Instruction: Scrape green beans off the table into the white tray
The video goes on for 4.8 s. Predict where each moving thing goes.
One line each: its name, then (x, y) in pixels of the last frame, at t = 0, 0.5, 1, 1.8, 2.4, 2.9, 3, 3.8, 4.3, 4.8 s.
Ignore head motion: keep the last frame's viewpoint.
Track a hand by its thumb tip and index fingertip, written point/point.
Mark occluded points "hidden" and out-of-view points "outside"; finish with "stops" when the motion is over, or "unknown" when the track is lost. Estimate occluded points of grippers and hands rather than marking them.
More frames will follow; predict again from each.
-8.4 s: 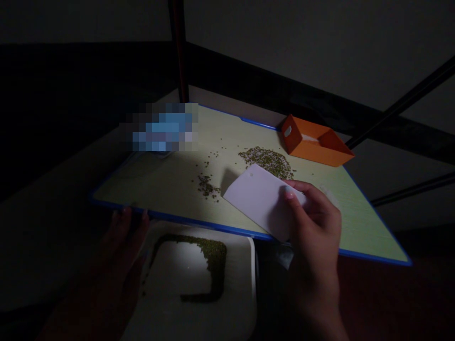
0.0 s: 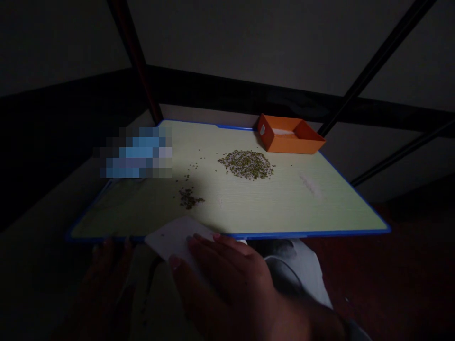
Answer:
white plastic scraper card: (188, 248) (192, 232) (199, 229) (223, 213) (220, 217) (218, 222) (217, 222) (220, 221) (215, 217) (208, 237)
right hand: (174, 268)/(176, 262) (186, 257)/(175, 247) (212, 253)/(195, 242) (239, 227)/(228, 218) (235, 230)/(222, 219) (233, 234)/(217, 227) (233, 236)/(217, 228) (236, 235)/(223, 227) (230, 224)/(220, 222) (224, 240)/(213, 240)

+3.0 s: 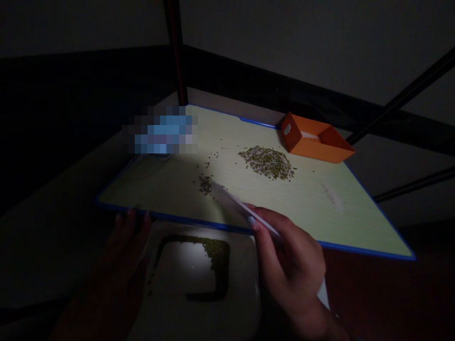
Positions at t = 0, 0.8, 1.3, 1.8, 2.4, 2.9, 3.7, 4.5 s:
white plastic scraper card: (243, 211) (246, 211) (241, 206) (234, 224) (220, 235) (217, 218) (243, 211) (280, 181)
left hand: (144, 262)/(144, 226) (145, 260)/(146, 223) (146, 258)/(146, 224) (144, 260)/(145, 224) (142, 258)/(142, 225) (141, 263)/(143, 226) (142, 261)/(147, 227) (140, 255)/(164, 214)
right hand: (257, 228)/(245, 218) (260, 229)/(250, 217) (254, 217)/(247, 213) (249, 230)/(242, 229) (234, 264)/(219, 246) (212, 249)/(207, 222) (251, 239)/(238, 209) (294, 181)/(284, 175)

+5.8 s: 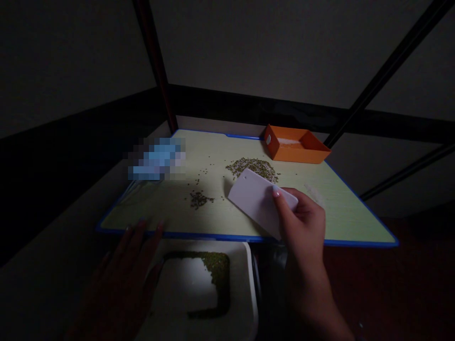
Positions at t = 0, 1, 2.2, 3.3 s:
white plastic scraper card: (261, 202) (251, 203) (247, 208) (253, 206)
right hand: (272, 190)/(268, 198) (260, 191)/(259, 198) (259, 194)/(260, 202) (265, 194)/(262, 203)

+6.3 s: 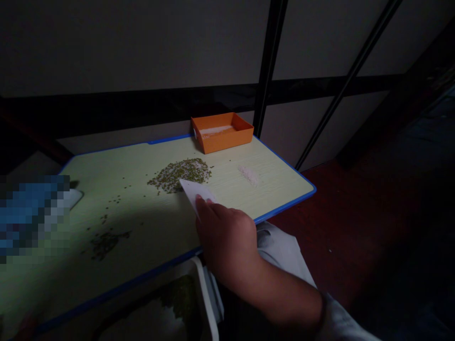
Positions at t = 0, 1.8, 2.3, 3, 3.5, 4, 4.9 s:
white plastic scraper card: (200, 199) (255, 172) (222, 189) (166, 225) (140, 223) (108, 246) (144, 243)
small pile of green beans: (106, 243) (106, 243) (106, 243) (106, 243) (106, 243) (94, 263) (62, 279)
right hand: (206, 216)/(196, 199) (262, 161)/(260, 169) (227, 175)/(230, 182) (169, 208)/(177, 214) (144, 212)/(150, 217) (118, 235)/(117, 246) (142, 220)/(156, 230)

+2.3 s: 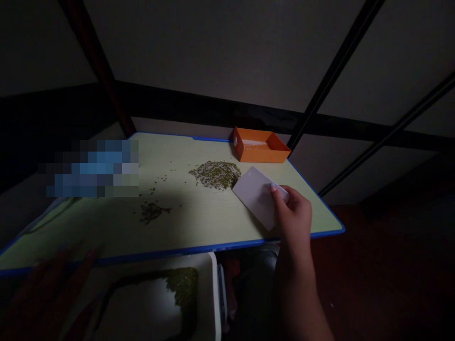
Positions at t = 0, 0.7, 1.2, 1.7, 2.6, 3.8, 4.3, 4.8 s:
white plastic scraper card: (259, 196) (211, 210) (191, 201) (170, 211) (198, 219) (175, 232) (178, 231) (202, 213)
small pile of green beans: (151, 212) (151, 212) (151, 212) (147, 221) (139, 224) (136, 220) (140, 220) (147, 223)
right hand: (271, 185)/(267, 193) (220, 197)/(220, 204) (199, 193)/(198, 199) (180, 205)/(175, 213) (204, 199)/(206, 211) (185, 217)/(188, 226) (184, 218)/(190, 228) (209, 198)/(212, 210)

